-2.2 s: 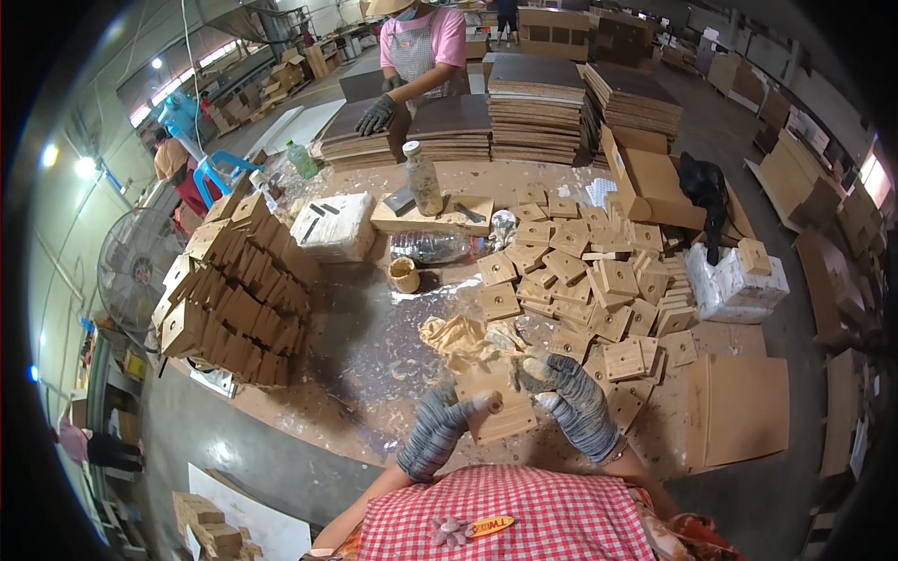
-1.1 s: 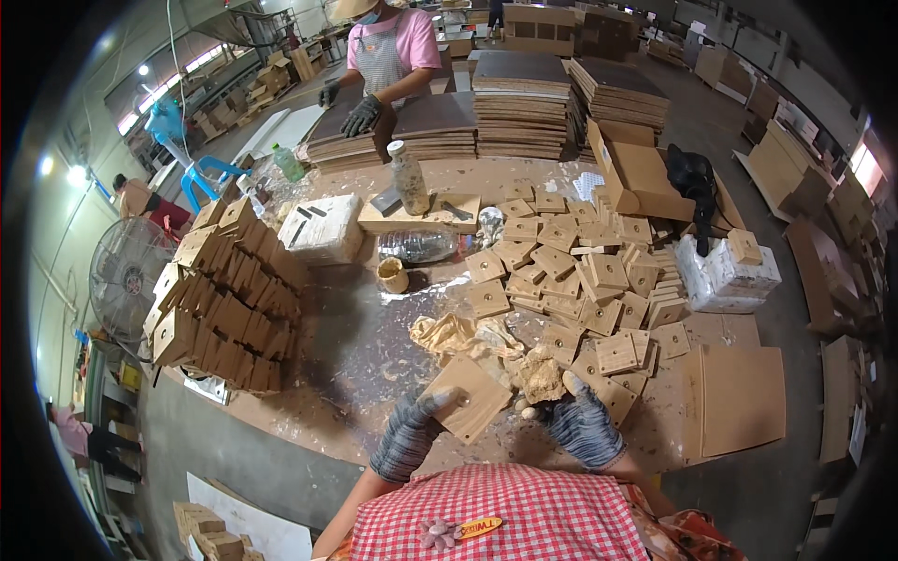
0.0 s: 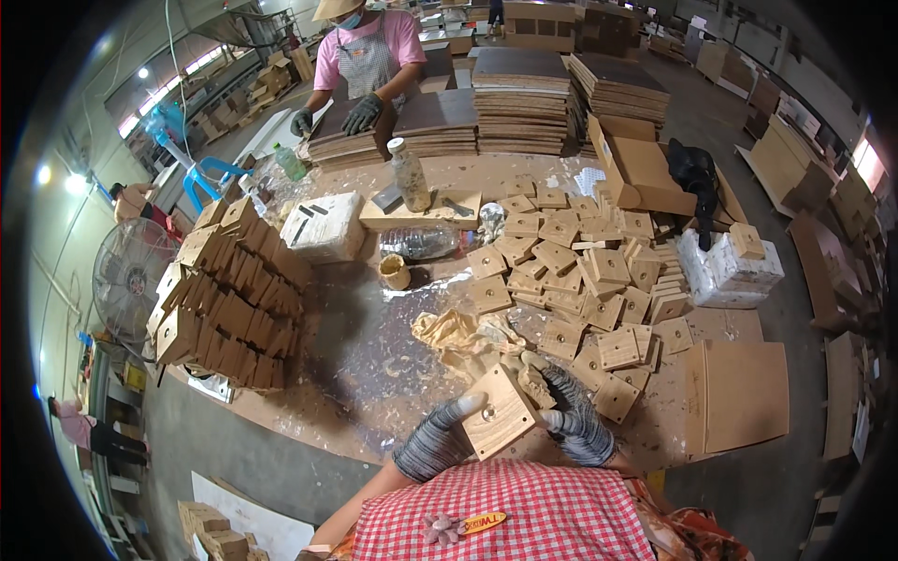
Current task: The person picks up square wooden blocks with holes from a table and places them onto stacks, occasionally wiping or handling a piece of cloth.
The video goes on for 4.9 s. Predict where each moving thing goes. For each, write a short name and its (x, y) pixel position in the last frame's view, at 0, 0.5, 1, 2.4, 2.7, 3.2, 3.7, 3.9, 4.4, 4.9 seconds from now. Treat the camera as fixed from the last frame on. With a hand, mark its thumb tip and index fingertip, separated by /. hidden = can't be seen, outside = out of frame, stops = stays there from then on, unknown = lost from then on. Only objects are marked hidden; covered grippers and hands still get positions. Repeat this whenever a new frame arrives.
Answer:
square wooden blocks with holes: (495, 411) (489, 408) (484, 397) (487, 390) (489, 393) (477, 373) (478, 380) (477, 380) (477, 376) (491, 387)
small stained wiping rag: (532, 381) (525, 386) (549, 359) (500, 377) (520, 353) (490, 412) (542, 366) (513, 399) (548, 353) (530, 355)
left hand: (480, 395)/(503, 395) (470, 392)/(497, 389) (464, 385)/(480, 379) (498, 412)/(486, 398) (490, 412)/(483, 393) (468, 388)/(477, 385) (472, 393)/(479, 377) (468, 390)/(477, 384) (463, 386)/(471, 376) (481, 398)/(488, 398)
right hand: (540, 413)/(533, 363) (534, 417)/(524, 368) (538, 391)/(563, 336) (503, 406)/(503, 369) (512, 383)/(518, 356) (500, 432)/(493, 407) (538, 385)/(547, 357) (517, 417)/(522, 383) (549, 373)/(550, 343) (526, 382)/(534, 341)

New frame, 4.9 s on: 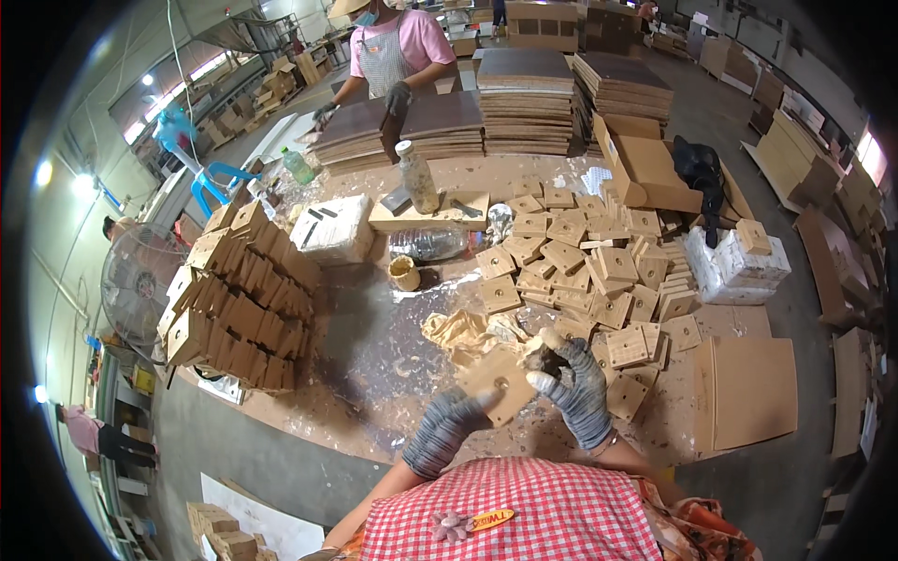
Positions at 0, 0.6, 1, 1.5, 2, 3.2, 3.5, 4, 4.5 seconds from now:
square wooden blocks with holes: (500, 386) (492, 382) (491, 381) (495, 386) (485, 397) (476, 410) (464, 423) (441, 444) (399, 468)
small stained wiping rag: (537, 353) (532, 373) (536, 372) (537, 372) (527, 378) (467, 409) (449, 429) (434, 414) (388, 445)
left hand: (490, 397)/(496, 397) (483, 393)/(491, 393) (486, 398)/(481, 378) (500, 423)/(497, 362) (475, 416)/(474, 390) (487, 430)/(466, 428) (476, 436)/(454, 433) (449, 455)/(434, 455) (390, 472)/(395, 465)
right hand: (534, 380)/(541, 339) (531, 392)/(536, 371) (550, 374)/(541, 354) (551, 375)/(537, 359) (531, 403)/(538, 365) (473, 424)/(474, 402) (459, 447)/(444, 416) (444, 434)/(427, 398) (403, 459)/(383, 422)

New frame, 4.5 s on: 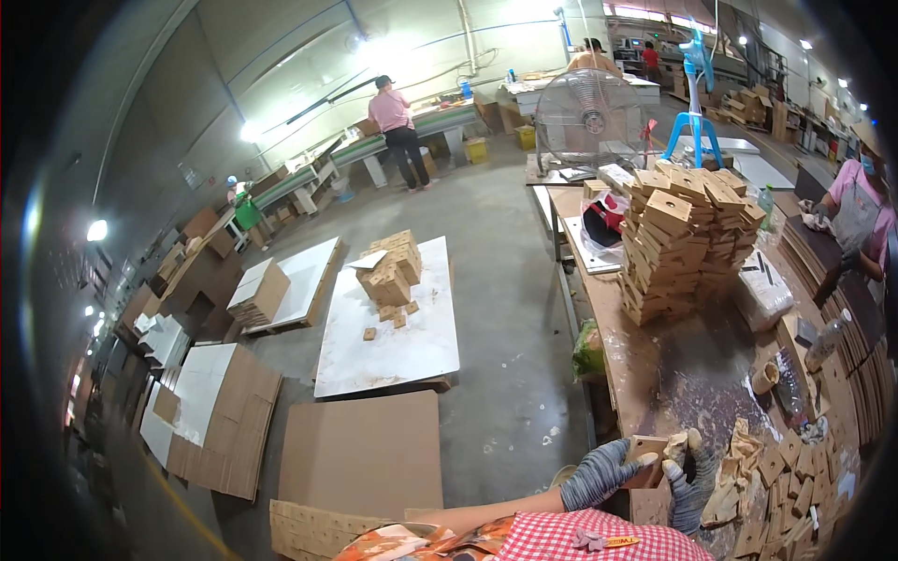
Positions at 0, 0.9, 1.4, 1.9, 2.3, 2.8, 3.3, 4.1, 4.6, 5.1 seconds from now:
square wooden blocks with holes: (647, 461) (697, 484) (708, 494) (741, 501) (737, 508) (765, 484) (762, 483) (760, 488) (742, 495) (741, 490)
small stained wiping rag: (676, 447) (719, 488) (739, 500) (755, 528) (757, 518) (761, 520) (752, 523) (751, 515) (718, 507) (753, 530)
left hand: (649, 458)/(640, 454) (668, 485)/(665, 477) (693, 487)/(698, 470) (719, 493)/(721, 479) (717, 503)/(719, 486) (743, 470)/(737, 480) (738, 473)/(731, 480) (742, 483)/(737, 490) (726, 470)/(719, 497) (722, 475)/(708, 491)
right hand: (668, 466)/(694, 435) (701, 502)/(723, 481) (718, 514)/(746, 492) (731, 543)/(763, 525) (735, 533)/(763, 516) (735, 536)/(765, 520) (734, 534)/(757, 523) (735, 523)/(748, 513) (706, 524)/(725, 508) (745, 528)/(758, 526)

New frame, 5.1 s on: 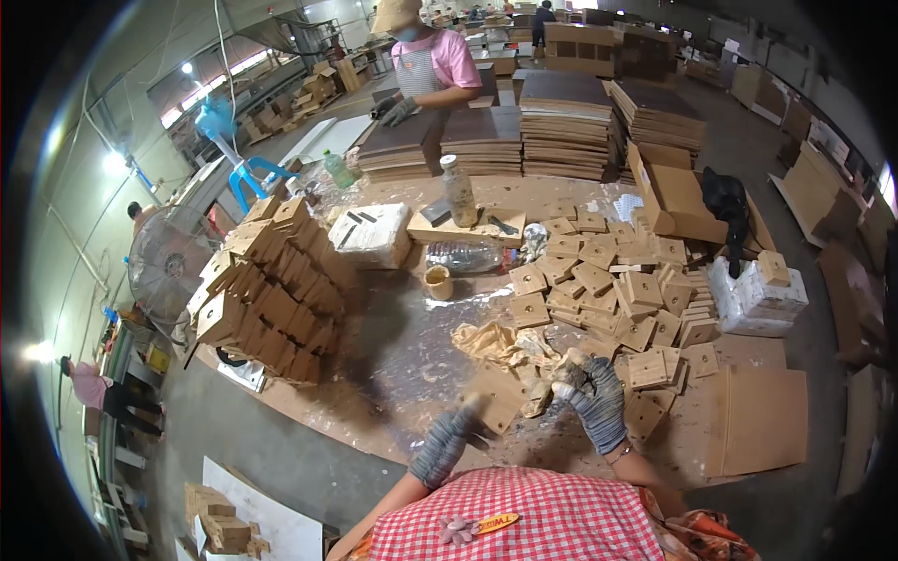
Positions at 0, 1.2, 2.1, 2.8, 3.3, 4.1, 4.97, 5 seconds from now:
square wooden blocks with holes: (494, 398) (401, 375) (376, 360) (363, 297) (363, 288) stops
small stained wiping rag: (568, 374) (556, 401) (557, 407) (569, 401) (583, 396) (569, 413) (518, 401) (514, 400)
small tan cup: (439, 282) (439, 282) (439, 282) (439, 282) (439, 282) (434, 284) (473, 399) (472, 397)
left hand: (476, 400)/(490, 413) (388, 391)/(392, 388) (371, 364)/(377, 364) (349, 299)/(348, 301) (431, 312)/(434, 305) (442, 297)/(409, 275) (470, 432)/(456, 383) (471, 436)/(453, 384)
right hand: (558, 386)/(569, 366) (579, 389)/(555, 390) (579, 396)/(556, 397) (588, 392)/(566, 397) (601, 389)/(579, 388) (591, 402)/(565, 405) (540, 399)/(523, 397) (533, 400)/(521, 394)

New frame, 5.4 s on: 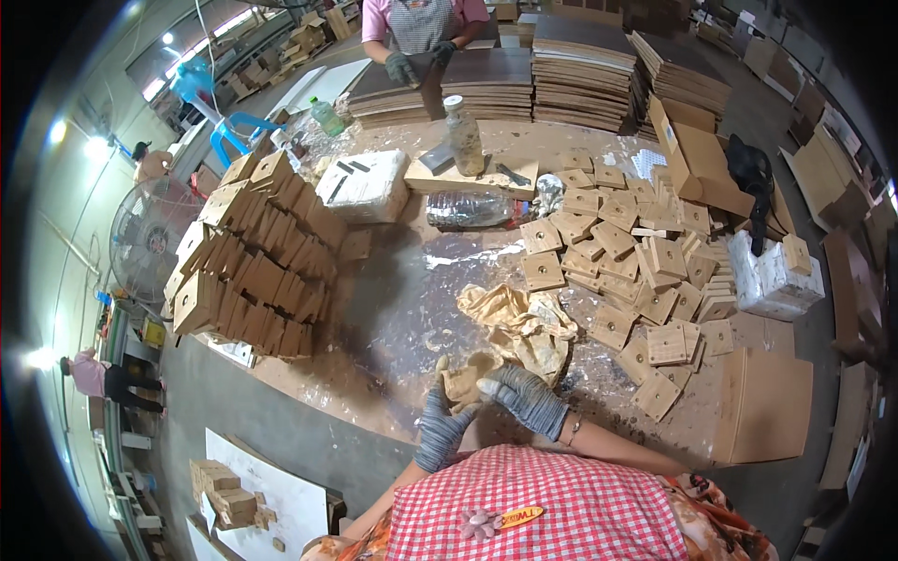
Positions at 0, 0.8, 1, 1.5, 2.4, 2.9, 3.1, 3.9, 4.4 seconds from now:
small stained wiping rag: (463, 383) (448, 390) (448, 390) (475, 373) (458, 366) (457, 373) (447, 377) (445, 389) (454, 390)
small tan cup: (483, 367) (471, 382) (468, 385) (493, 366) (484, 369) (483, 366) (481, 371) (491, 363) (489, 364)
left hand: (479, 406)/(444, 358) (456, 411)/(451, 378) (440, 389)/(460, 378) (463, 374)/(479, 365) (449, 365)/(462, 356) (450, 366)/(455, 366) (447, 375)/(452, 368) (447, 392)/(437, 373) (471, 406)/(450, 373)
right hand: (487, 387)/(479, 380) (485, 369)/(486, 353) (472, 400)/(463, 373) (512, 379)/(509, 367) (769, 363)/(766, 348) (685, 366)/(685, 355) (521, 391)/(526, 360) (496, 355)/(500, 349) (500, 355)/(499, 349)

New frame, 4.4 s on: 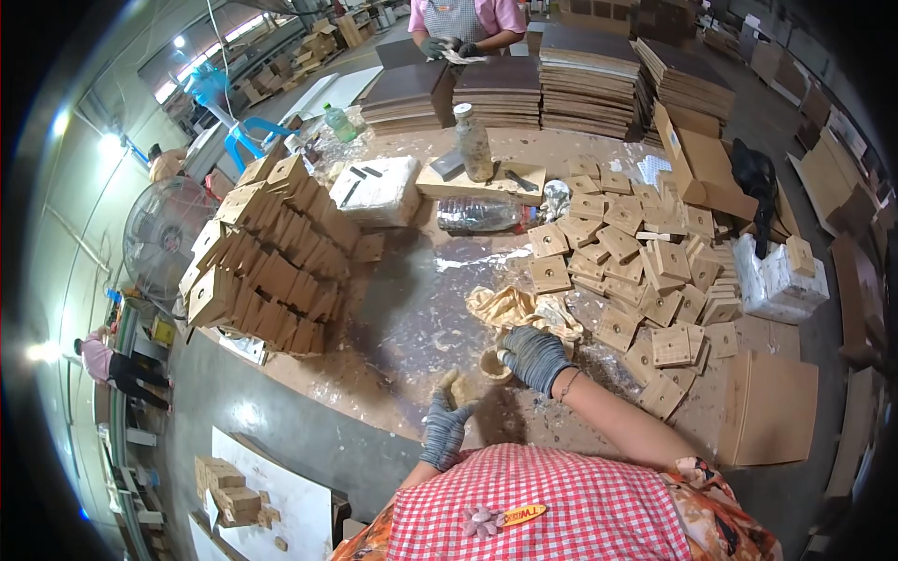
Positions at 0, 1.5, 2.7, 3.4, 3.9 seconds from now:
small stained wiping rag: (460, 388) (479, 375) (486, 386) (487, 381) (463, 371)
left hand: (477, 405)/(457, 372) (494, 390)/(475, 360) (500, 399)/(486, 370) (500, 392)/(483, 364) (479, 380)/(457, 357)
right hand: (506, 354)/(506, 349) (524, 380)/(520, 368) (528, 379)/(521, 363) (536, 380)/(532, 368) (516, 375)/(514, 363)

